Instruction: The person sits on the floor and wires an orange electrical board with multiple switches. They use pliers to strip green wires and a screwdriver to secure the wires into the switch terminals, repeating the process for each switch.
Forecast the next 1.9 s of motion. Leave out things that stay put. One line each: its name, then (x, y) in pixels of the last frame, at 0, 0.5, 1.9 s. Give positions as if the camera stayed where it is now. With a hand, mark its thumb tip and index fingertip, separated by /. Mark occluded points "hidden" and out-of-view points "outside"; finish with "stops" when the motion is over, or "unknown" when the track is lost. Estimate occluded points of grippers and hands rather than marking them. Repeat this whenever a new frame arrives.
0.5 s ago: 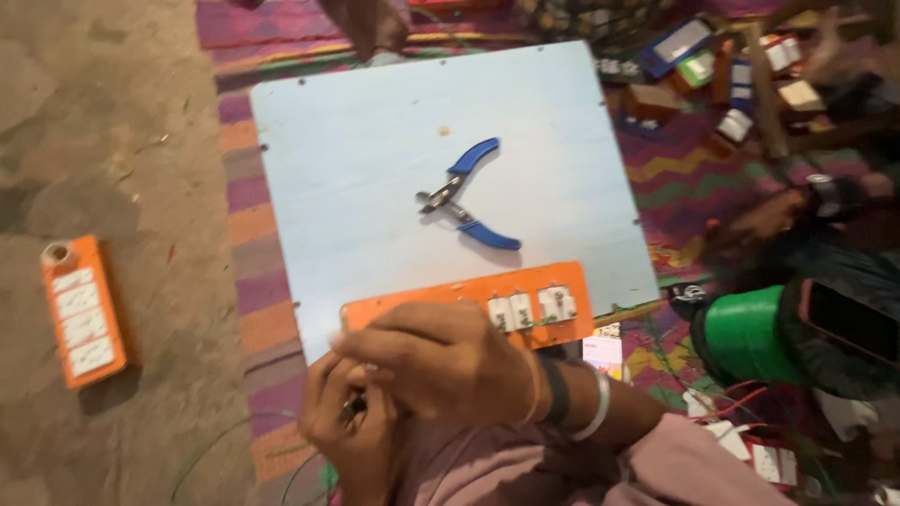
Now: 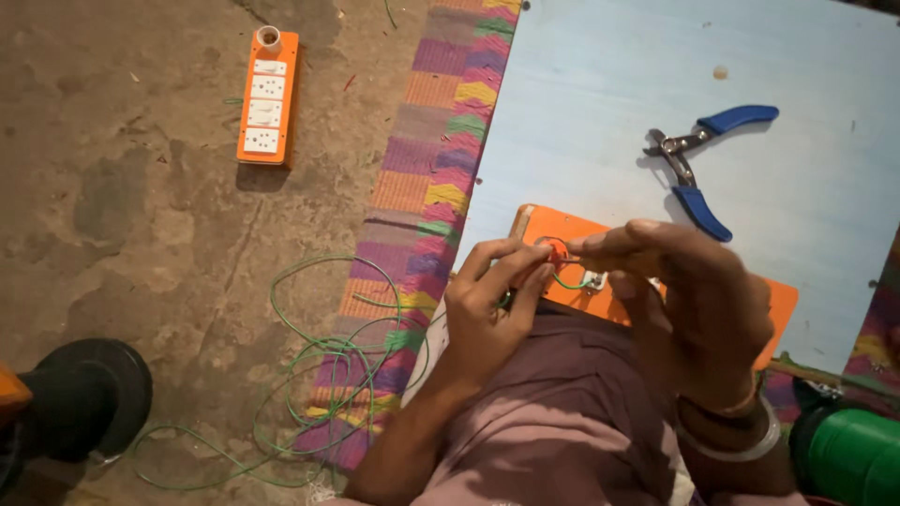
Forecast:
right hand: (621, 267)/(642, 219) (598, 278)/(590, 263) (583, 249)/(617, 234)

